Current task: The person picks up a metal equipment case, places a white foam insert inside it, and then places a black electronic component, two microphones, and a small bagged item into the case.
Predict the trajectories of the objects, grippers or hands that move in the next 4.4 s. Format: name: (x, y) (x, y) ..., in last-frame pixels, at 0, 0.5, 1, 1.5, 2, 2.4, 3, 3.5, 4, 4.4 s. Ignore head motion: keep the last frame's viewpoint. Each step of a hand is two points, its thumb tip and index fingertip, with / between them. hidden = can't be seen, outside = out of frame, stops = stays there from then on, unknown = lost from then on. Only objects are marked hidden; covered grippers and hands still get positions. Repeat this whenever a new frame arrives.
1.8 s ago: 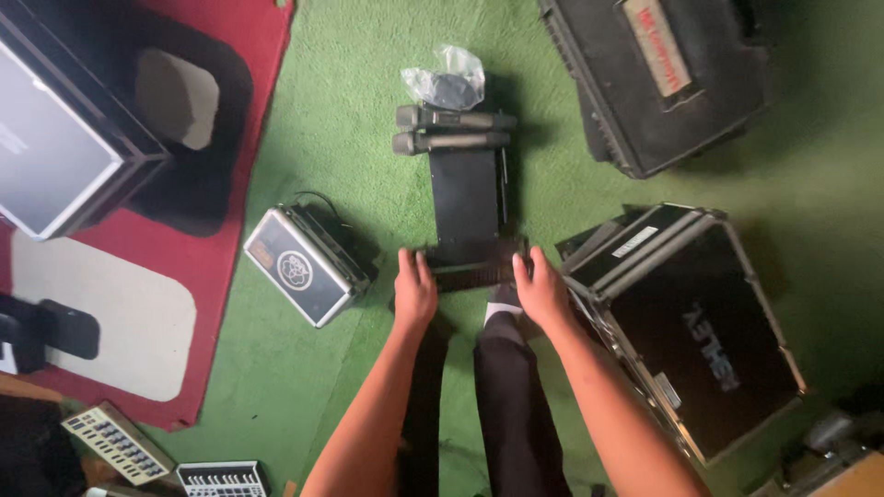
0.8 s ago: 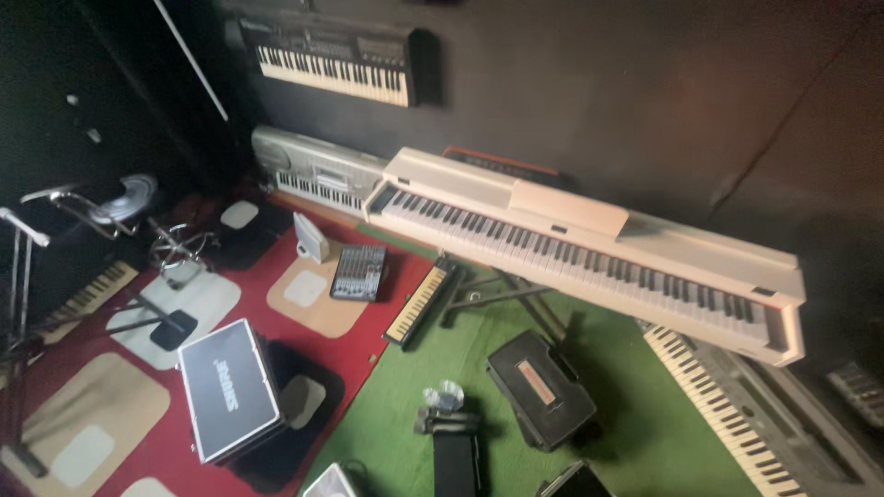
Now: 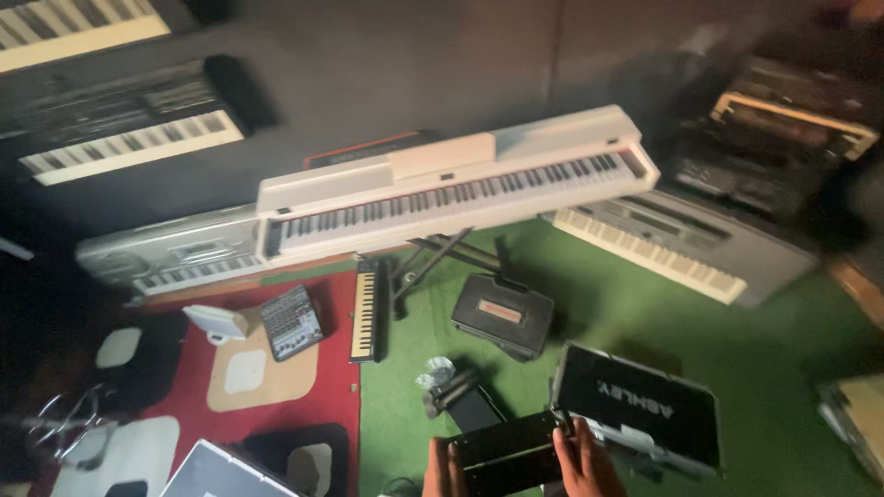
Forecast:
pair of black metal brackets: (504, 456) (558, 492) outside outside outside outside outside outside outside outside
left hand: (448, 449)/(449, 443) (508, 446)/(517, 436) outside outside outside outside outside outside outside outside
right hand: (564, 445)/(565, 421) outside outside outside outside outside outside outside outside unknown

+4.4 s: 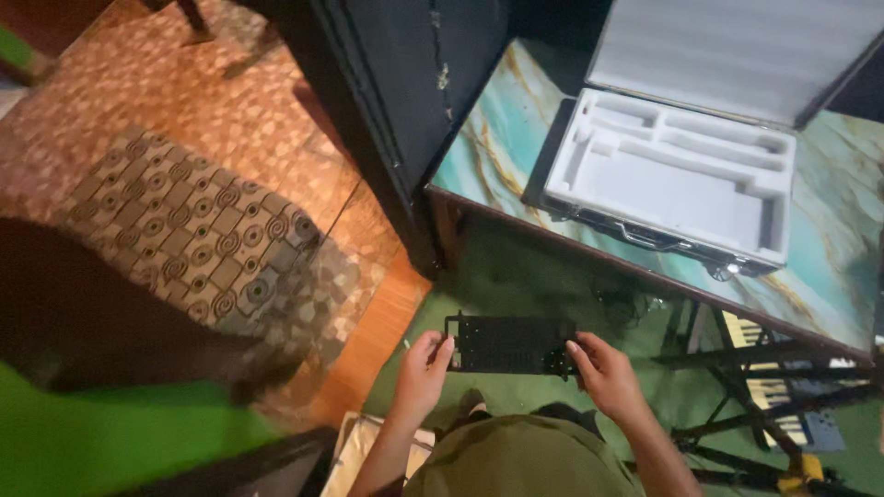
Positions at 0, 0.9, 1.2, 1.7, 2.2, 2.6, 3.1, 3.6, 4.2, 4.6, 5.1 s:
pair of black metal brackets: (510, 345) (544, 208) (547, 174) (521, 159) (510, 166) (511, 162) (524, 143) stops
left hand: (451, 342)/(451, 346) (497, 205)/(497, 208) (503, 173)/(502, 177) (491, 182)/(488, 189) (497, 181)/(495, 190) (501, 185)/(495, 193) (505, 121)/(499, 127) (587, 33)/(588, 15) (632, 102)/(641, 65) (628, 98)/(654, 60) (674, 137)/(707, 130)
right hand: (571, 348)/(571, 344) (602, 209)/(603, 205) (600, 172)/(598, 175) (559, 135)/(553, 133) (544, 149)/(543, 148) (535, 137)/(542, 137) (565, 95)/(572, 88) (656, 73)/(666, 53) (678, 166)/(721, 113) (701, 172)/(735, 160) (696, 275)/(739, 274)

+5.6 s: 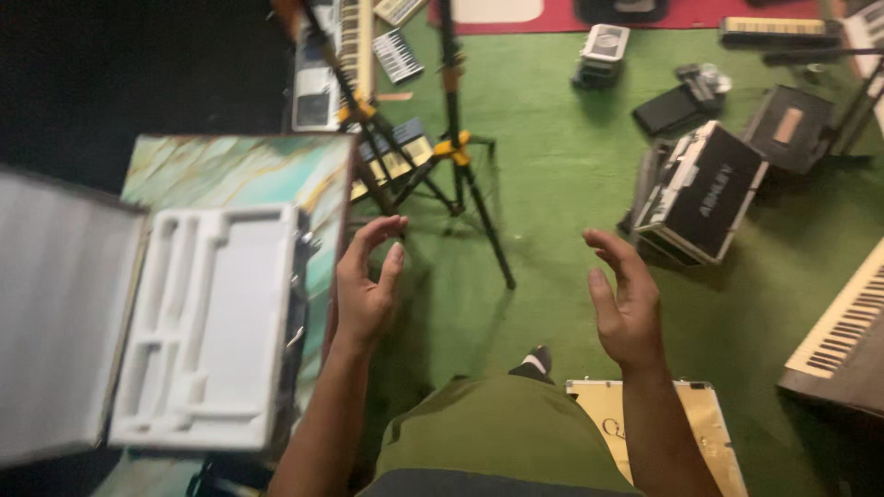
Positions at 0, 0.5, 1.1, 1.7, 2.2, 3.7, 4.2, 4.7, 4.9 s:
left hand: (399, 249)/(395, 221) (645, 216)/(649, 186) (694, 162)/(702, 137) (670, 59)/(677, 31) outside outside outside outside outside
right hand: (594, 272)/(594, 234) outside outside (874, 149)/outside outside outside outside outside outside

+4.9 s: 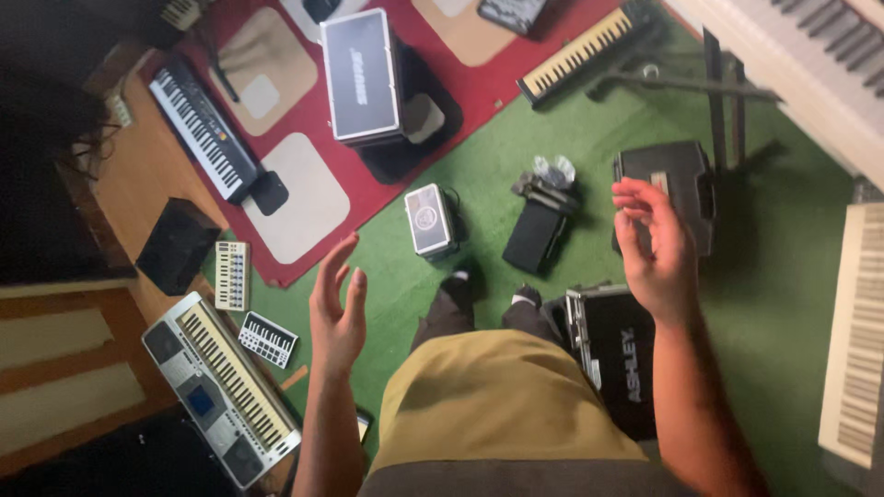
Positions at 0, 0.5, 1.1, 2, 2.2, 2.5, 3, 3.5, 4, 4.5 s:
pair of gray wireless microphones: (544, 193) (544, 193) (544, 193) (544, 193) (544, 193) (544, 193) (544, 193) (549, 198) (542, 209) (535, 225)
left hand: (361, 273)/(352, 241) (429, 151)/(433, 122) (473, 46)/(492, 16) (516, 139)/(521, 119) (522, 143)/(525, 123) (522, 149)/(522, 136) (525, 171)/(518, 165) (533, 177)/(526, 173) (524, 185)/(519, 182) (509, 194)/(507, 190)
right hand: (619, 215)/(623, 184) (660, 210)/(680, 180) (619, 209)/(656, 187) (604, 199)/(622, 185) (599, 200)/(616, 186) (602, 200)/(614, 190) (587, 218)/(596, 219) (575, 200)/(586, 203) (572, 216)/(576, 219) (586, 232)/(580, 233)

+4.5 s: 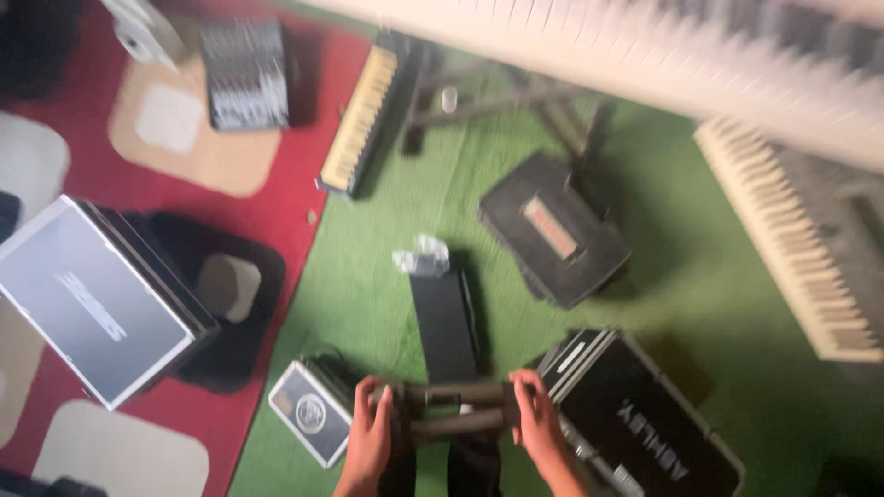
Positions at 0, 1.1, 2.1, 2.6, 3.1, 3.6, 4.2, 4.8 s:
pair of gray wireless microphones: (449, 410) hidden outside outside outside outside outside outside

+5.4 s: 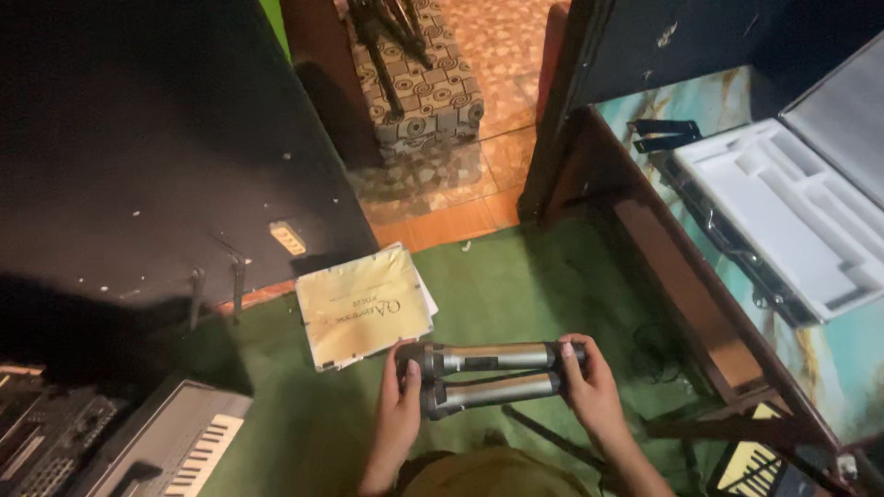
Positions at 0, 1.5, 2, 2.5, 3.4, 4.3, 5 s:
pair of gray wireless microphones: (490, 374) (551, 144) (621, 125) (723, 95) (753, 68) (742, 92) (745, 115)
left hand: (413, 366)/(409, 343) (516, 109)/(519, 105) (588, 85)/(591, 80) (700, 44)/(702, 48) (753, 70)/(748, 80) (740, 97)/(714, 103) (744, 121)/(732, 115)
right hand: (567, 348)/(559, 347) (606, 152)/(602, 157) (671, 139)/(668, 144) (772, 119)/(766, 125) (769, 83)/(772, 92) (736, 84)/(735, 100) (723, 115)/(732, 124)

